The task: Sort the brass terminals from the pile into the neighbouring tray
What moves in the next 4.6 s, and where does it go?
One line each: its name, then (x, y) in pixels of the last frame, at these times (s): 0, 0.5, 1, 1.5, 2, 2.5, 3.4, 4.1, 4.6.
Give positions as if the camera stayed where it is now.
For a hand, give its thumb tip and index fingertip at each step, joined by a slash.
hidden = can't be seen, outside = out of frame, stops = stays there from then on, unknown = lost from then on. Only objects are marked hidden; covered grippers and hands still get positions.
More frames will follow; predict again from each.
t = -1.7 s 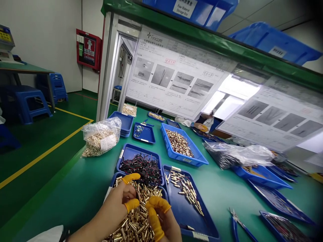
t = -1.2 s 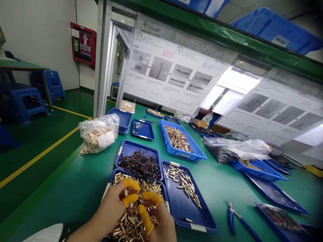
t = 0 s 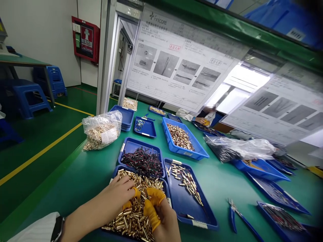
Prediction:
brass terminal sleeve: hidden hidden (138, 202) (140, 193) (141, 193) (141, 195) (141, 199) (143, 196) (141, 213)
small insert with red and black wires: (145, 197) (147, 198) (147, 197) (141, 200) (142, 198) (141, 199) (142, 202) (145, 197) (141, 215)
left hand: (119, 198)/(132, 203) (126, 199)/(130, 213) (126, 203)/(130, 217) (140, 189)/(140, 190) (142, 190)/(140, 190) (138, 193)/(141, 195) (140, 196)/(140, 197) (139, 197)/(140, 192) (138, 205)/(136, 211)
right hand: (145, 200)/(143, 194) (148, 199)/(145, 205) (148, 200)/(144, 203) (141, 204)/(138, 205) (142, 203)/(138, 200) (142, 204)/(138, 204) (141, 205)/(140, 203) (148, 200)/(147, 200) (136, 220)/(140, 211)

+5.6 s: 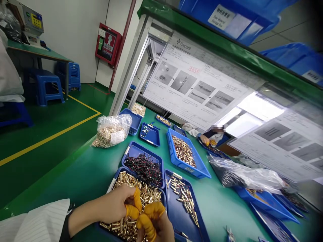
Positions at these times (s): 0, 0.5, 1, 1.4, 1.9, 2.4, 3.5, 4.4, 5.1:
brass terminal sleeve: hidden hidden hidden hidden hidden (139, 185) (143, 196) (140, 191) (142, 200)
small insert with red and black wires: hidden hidden hidden (157, 179) (149, 186) (153, 188) (146, 197) (141, 192) (143, 201)
left hand: (133, 214)/(134, 211) (126, 212)/(130, 218) (118, 224)/(132, 218) (123, 202)/(136, 204) (131, 185)/(136, 185) (125, 193)/(135, 197) (142, 199)/(141, 199) (140, 191)/(143, 191) (137, 200)/(139, 203)

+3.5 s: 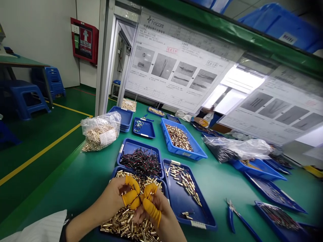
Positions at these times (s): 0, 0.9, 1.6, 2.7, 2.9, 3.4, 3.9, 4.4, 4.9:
brass terminal sleeve: (140, 194) (138, 189) (141, 198) (179, 183) (184, 181) hidden hidden hidden hidden
left hand: (140, 197)/(138, 197) (137, 188)/(140, 188) (136, 199)/(139, 200) unknown

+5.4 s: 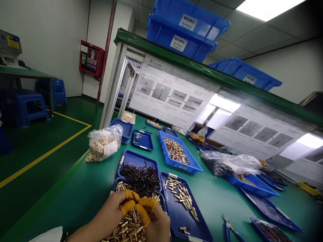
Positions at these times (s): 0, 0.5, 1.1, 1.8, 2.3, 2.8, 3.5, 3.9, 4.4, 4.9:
brass terminal sleeve: (135, 201) (136, 188) (141, 205) (139, 197) (137, 194) (141, 202) (144, 210) (146, 211) (138, 213) hidden
small insert with red and black wires: (138, 203) (151, 199) (144, 207) (141, 204) (140, 207) (142, 206) (145, 211) (143, 209) hidden hidden
left hand: (134, 203)/(139, 204) (136, 188)/(134, 191) (141, 202)/(140, 206) (138, 198)/(139, 194) (132, 190)/(139, 191) (139, 200)/(140, 197) (141, 210)/(143, 210) (147, 212)/(144, 212) (134, 219)/(139, 219) (127, 218)/(134, 227)
right hand: (138, 204)/(138, 205) (154, 203)/(151, 199) (146, 205)/(143, 211) (140, 210)/(139, 206) (144, 206)/(139, 213) (144, 209)/(139, 215) (144, 207)/(144, 207) (151, 207)/(141, 204) (142, 213)/(139, 207) unknown

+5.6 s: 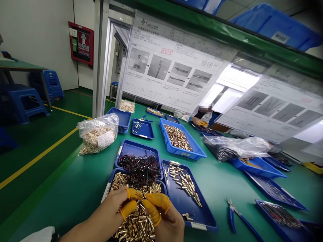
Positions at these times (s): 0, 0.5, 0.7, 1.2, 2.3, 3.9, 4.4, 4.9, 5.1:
brass terminal sleeve: (139, 197) (136, 200) (136, 203) (137, 202) (134, 196) (130, 216) (157, 201) hidden hidden
small insert with red and black wires: (144, 198) (138, 202) (137, 205) (138, 203) (137, 198) (131, 217) hidden hidden hidden
left hand: (134, 201)/(138, 205) (132, 195)/(133, 203) (133, 197)/(133, 206) (134, 200)/(136, 200) (133, 190)/(131, 192) (119, 216)/(126, 220) (126, 205)/(131, 206) (119, 192)/(134, 186) (120, 191)/(133, 186)
right hand: (144, 202)/(145, 198) (137, 204)/(134, 204) (138, 203)/(133, 212) (142, 199)/(139, 205) (140, 204)/(137, 198) unknown

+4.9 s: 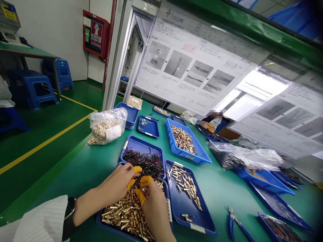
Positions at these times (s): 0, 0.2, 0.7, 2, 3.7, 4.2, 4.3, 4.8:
brass terminal sleeve: hidden hidden (137, 194) (138, 188) (142, 204) (140, 204) hidden hidden
small insert with red and black wires: hidden (142, 183) (150, 190) (140, 194) (143, 205) (141, 205) hidden hidden
left hand: (122, 183)/(137, 180) (124, 183)/(136, 180) (130, 192)/(135, 197) (139, 181)/(137, 187) (139, 204)/(139, 201) (137, 210)/(139, 208) (135, 206)/(140, 202) (126, 186)/(135, 196)
right hand: (140, 189)/(141, 190) (145, 187)/(144, 186) (151, 193)/(154, 192) (142, 195)/(135, 200) unknown

